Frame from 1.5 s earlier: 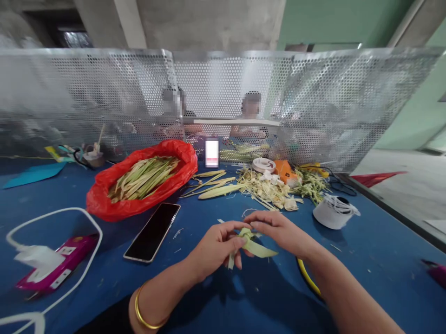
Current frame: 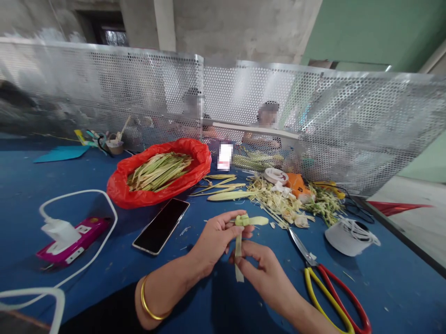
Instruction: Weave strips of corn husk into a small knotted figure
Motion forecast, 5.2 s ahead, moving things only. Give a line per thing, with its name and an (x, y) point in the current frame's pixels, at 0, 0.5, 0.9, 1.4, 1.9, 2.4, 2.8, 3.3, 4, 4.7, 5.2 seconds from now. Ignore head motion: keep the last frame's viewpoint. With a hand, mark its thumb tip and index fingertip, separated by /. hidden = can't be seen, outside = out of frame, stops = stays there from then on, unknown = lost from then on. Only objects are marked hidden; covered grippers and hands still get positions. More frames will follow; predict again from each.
knotted corn husk strips: (242, 222) (247, 228) (252, 225) (247, 228) (244, 231) (241, 233) (239, 227) (239, 229) (250, 254) (242, 234) (255, 263)
left hand: (248, 227)/(247, 212) (248, 235)/(249, 212) (247, 237)/(245, 208) (252, 227)/(251, 230) (253, 235)/(248, 231) (252, 237)/(243, 234) (246, 227)/(239, 228) (247, 228)/(238, 225) (257, 256)/(257, 264) (253, 230)/(245, 239) (266, 256)/(266, 280)
right hand: (238, 256)/(232, 267) (258, 231)/(261, 225) (252, 229)/(253, 236) (250, 232)/(245, 241) (252, 233)/(251, 234) (253, 237)/(249, 236) (250, 236)/(247, 238) (249, 239)/(253, 259) (255, 230)/(259, 243) (246, 238)/(252, 262) (250, 241)/(247, 243)

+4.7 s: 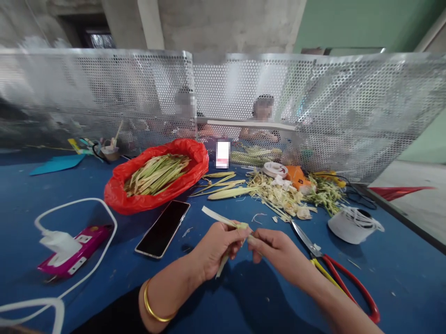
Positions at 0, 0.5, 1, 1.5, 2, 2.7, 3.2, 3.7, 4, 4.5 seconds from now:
knotted corn husk strips: (243, 231) (258, 259) (263, 273) (270, 274) (256, 253) (260, 260) (241, 221) (242, 224) stops
left hand: (254, 226)/(247, 236) (268, 251)/(270, 276) (271, 273)/(277, 301) (277, 273)/(287, 318) (264, 244)/(273, 263) (267, 257)/(276, 275) (251, 225)/(253, 219) (253, 229)/(253, 221) (250, 225)/(248, 219) (253, 231)/(247, 228)
right hand: (248, 235)/(255, 258) (252, 237)/(249, 240) (248, 238)/(255, 244) (250, 234)/(257, 241) (257, 223)/(252, 237) (252, 229)/(249, 225) (271, 230)/(266, 235) (249, 245)/(246, 254) (247, 248)/(242, 255) (253, 239)/(252, 246)

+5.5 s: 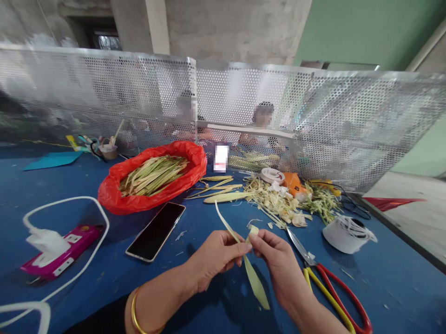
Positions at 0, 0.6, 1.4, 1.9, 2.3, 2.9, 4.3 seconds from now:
knotted corn husk strips: (247, 245) (249, 254) (255, 279) (240, 239) (239, 236) (239, 236) (242, 229)
left hand: (254, 243)/(250, 252) (256, 251)/(255, 265) (261, 287)/(254, 306) (246, 229)/(243, 250) (248, 231)/(243, 247) (245, 232)/(241, 244) (245, 232)/(246, 224)
right hand: (248, 234)/(257, 250) (259, 228)/(265, 245) (245, 246)/(252, 259) (248, 246)/(252, 242) (252, 242)/(245, 249) (247, 243)/(244, 253) (238, 246)/(244, 262)

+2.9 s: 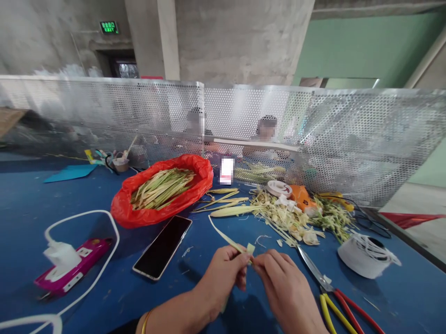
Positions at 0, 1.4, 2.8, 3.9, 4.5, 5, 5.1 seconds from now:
knotted corn husk strips: (248, 253) (251, 246) (252, 252) (259, 269) (251, 256) (247, 253) (247, 249)
left hand: (255, 249)/(251, 262) (255, 249)/(256, 241) (255, 253)/(251, 264) (266, 272)/(257, 277) (257, 246)/(258, 263) (255, 250)/(250, 253) (253, 243)/(251, 250)
right hand: (258, 262)/(255, 273) (248, 265)/(254, 284) (260, 264)/(258, 278) (261, 254)/(267, 272) (258, 250)/(256, 266) (257, 266)/(260, 285) (258, 263)/(259, 281)

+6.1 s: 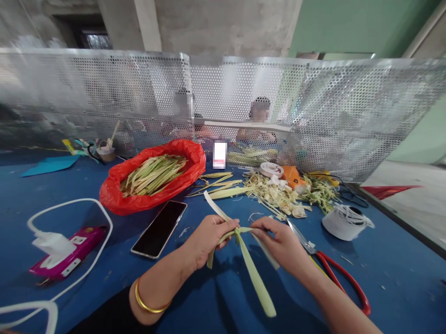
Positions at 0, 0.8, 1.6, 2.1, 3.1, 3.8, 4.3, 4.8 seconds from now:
knotted corn husk strips: (238, 230) (243, 233) (247, 227) (243, 228) (241, 236) (241, 227) (239, 226) (247, 232)
left hand: (245, 219)/(238, 235) (245, 222)/(246, 234) (253, 231)/(253, 233) (246, 225)/(245, 233) (251, 232)/(248, 249) (251, 230)/(254, 229) (249, 230)/(250, 227) (252, 228)/(256, 234)
right hand: (254, 228)/(250, 235) (245, 234)/(251, 253) (249, 232)/(247, 243) (248, 237)/(251, 249) (251, 246)/(241, 248) (251, 237)/(245, 240) (237, 260)/(227, 257) (251, 226)/(252, 236)

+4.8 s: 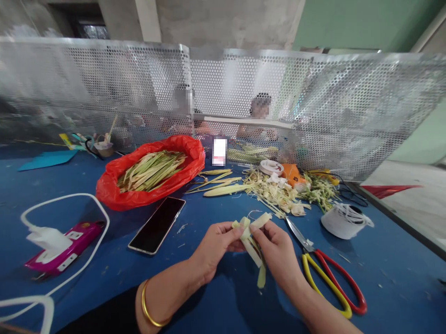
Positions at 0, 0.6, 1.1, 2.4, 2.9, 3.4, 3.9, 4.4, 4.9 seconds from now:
knotted corn husk strips: (245, 230) (235, 221) (239, 228) (238, 224) (242, 230) (244, 233) (245, 236) (251, 252) (252, 258)
left hand: (250, 226)/(255, 232) (242, 221)/(239, 224) (248, 232)/(241, 230) (241, 223)/(238, 221) (247, 232)/(242, 229) (248, 235)/(242, 232) (248, 241)/(247, 239) (245, 251)/(252, 249) (245, 253)/(250, 255)
right hand: (249, 224)/(250, 234) (245, 226)/(246, 236) (249, 235)/(236, 234) (262, 229)/(253, 227) (261, 216)/(258, 225) (252, 231)/(256, 244) (250, 227)/(246, 236) (253, 238)/(255, 244) (251, 239)/(257, 250)

